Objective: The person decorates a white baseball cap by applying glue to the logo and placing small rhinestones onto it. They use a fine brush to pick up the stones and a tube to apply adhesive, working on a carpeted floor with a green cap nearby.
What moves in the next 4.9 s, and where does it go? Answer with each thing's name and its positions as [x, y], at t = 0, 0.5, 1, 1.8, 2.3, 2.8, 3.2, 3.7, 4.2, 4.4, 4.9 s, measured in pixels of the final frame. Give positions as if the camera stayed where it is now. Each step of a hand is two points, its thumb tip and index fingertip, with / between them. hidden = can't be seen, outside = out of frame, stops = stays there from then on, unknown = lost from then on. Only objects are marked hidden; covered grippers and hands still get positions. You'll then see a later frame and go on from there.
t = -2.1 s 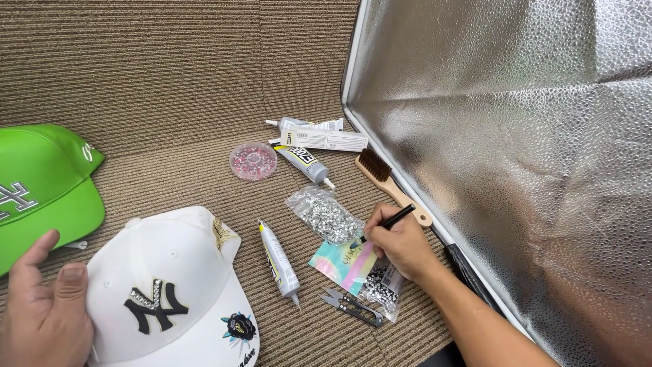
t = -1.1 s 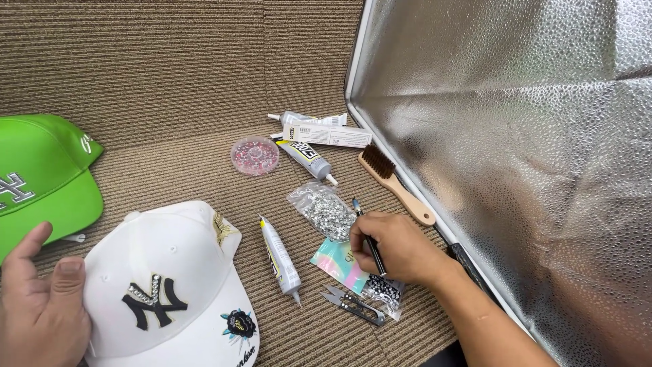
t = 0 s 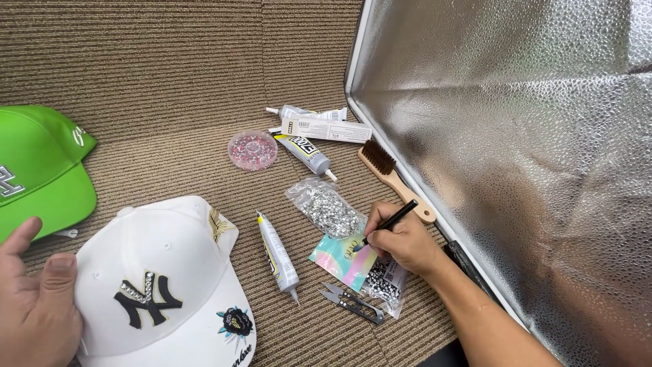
black rhinestone picker pen with blue tip: [387, 224] [385, 226] [398, 208] [222, 277] [209, 291] [207, 292] [204, 293] [206, 294] [203, 295] stops
white NY baseball cap: [160, 287] [162, 287] [158, 298] [121, 318] [111, 319] stops
left hand: [61, 258]/[30, 228] [63, 256]/[32, 226] [68, 257]/[31, 223] [48, 246]/[20, 214] [42, 247]/[16, 216] [47, 246]/[18, 216] [43, 249]/[18, 217] [44, 249]/[19, 216] [39, 251]/[16, 216] [42, 249]/[17, 215] [46, 249]/[17, 217]
right hand: [372, 241]/[369, 238] [369, 246]/[369, 244] [385, 222]/[383, 217] [198, 289]/[198, 280] [179, 301]/[176, 298] [176, 304]/[175, 299] [174, 302]/[171, 299] [177, 304]/[174, 302] [174, 305]/[167, 301] stops

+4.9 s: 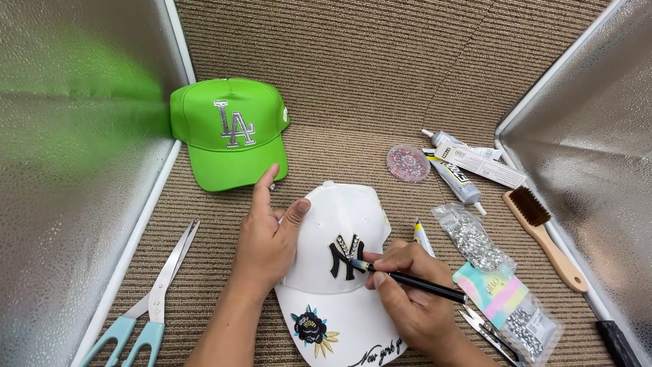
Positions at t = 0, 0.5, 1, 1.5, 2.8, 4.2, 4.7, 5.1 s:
black rhinestone picker pen with blue tip: [409, 280] [408, 280] [416, 281] [431, 240] [572, 252] [617, 299] stops
left hand: [305, 198]/[274, 168] [304, 198]/[273, 167] [307, 198]/[274, 168] [350, 259]/[303, 174] [286, 209]/[268, 171] [296, 206]/[275, 196] [301, 207]/[279, 197] [300, 211]/[275, 199]
right hand: [378, 277]/[379, 274] [378, 277]/[379, 271] [385, 281]/[386, 273] [381, 248]/[391, 211] [488, 226]/[492, 193] [465, 258]/[475, 268] [532, 242]/[543, 257] [539, 309]/[521, 290]

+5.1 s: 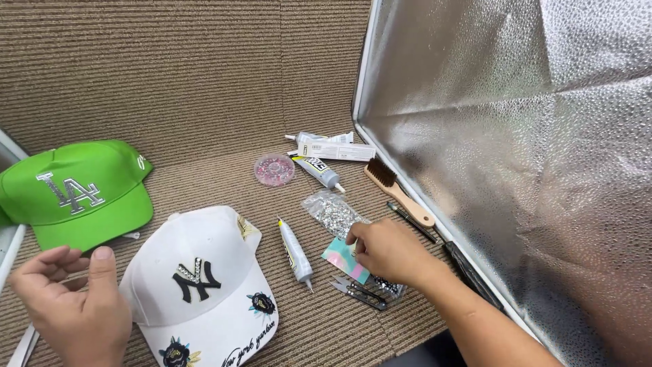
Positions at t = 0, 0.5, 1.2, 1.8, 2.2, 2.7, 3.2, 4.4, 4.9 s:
left hand: [101, 254]/[60, 253] [95, 256]/[45, 253] [102, 260]/[42, 253] [101, 262]/[40, 254] [104, 262]/[45, 252] [103, 263]/[42, 254] [104, 263]/[45, 253] [356, 284]/[365, 248] [358, 260]/[356, 210]
right hand: [366, 255]/[354, 245] [367, 259]/[356, 250] [374, 251]/[362, 240] [376, 260]/[369, 254] [368, 265]/[355, 252] [365, 263]/[355, 247] [362, 268]/[356, 256] [373, 267]/[359, 247] [384, 253]/[369, 236]

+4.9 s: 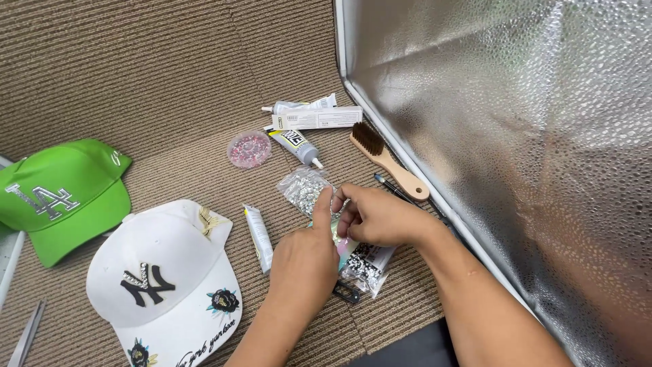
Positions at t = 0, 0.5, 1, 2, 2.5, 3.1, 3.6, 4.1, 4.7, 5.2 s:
left hand: [325, 245]/[319, 190] [327, 255]/[344, 205] [316, 252]/[304, 188] [296, 258]/[290, 185] [294, 260]/[289, 189] [299, 260]/[297, 195] [331, 250]/[335, 199] [327, 246]/[326, 193] [309, 245]/[313, 183] [290, 246]/[294, 181]
right hand: [355, 235]/[339, 217] [339, 244]/[333, 225] [343, 252]/[332, 227] [342, 251]/[333, 236] [354, 260]/[343, 250] [405, 217]/[402, 210] [400, 225]/[408, 216] [389, 211]/[381, 198] [390, 196]/[383, 194] [383, 213]/[379, 204]

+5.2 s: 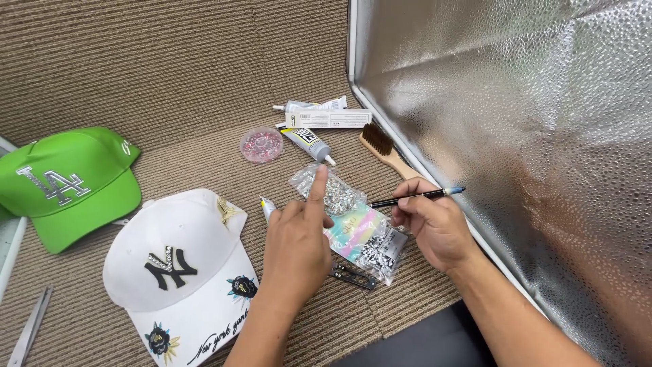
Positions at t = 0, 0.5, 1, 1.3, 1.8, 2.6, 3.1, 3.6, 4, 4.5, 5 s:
black rhinestone picker pen with blue tip: [418, 197] [399, 196] [407, 212] [409, 221] stops
silver glue tube with fine nozzle: [269, 211] [269, 211] [258, 206] [284, 220] [217, 226] [205, 249] [195, 259] [193, 260] [193, 261] [193, 261] [187, 262]
left hand: [313, 230]/[320, 167] [208, 225]/[185, 169] [288, 230]/[259, 189] [285, 226]/[260, 181] [53, 234]/[72, 228] [77, 239]/[82, 222] [80, 239]/[89, 226] stops
right hand: [401, 200]/[396, 193] [391, 201]/[383, 207] [393, 221]/[417, 240] [388, 211]/[403, 213] [216, 238]/[202, 245] [183, 268]/[179, 245] [176, 276]/[167, 253] [172, 275]/[164, 255] [170, 278]/[163, 260] [169, 277]/[165, 260] [167, 276]/[159, 259]

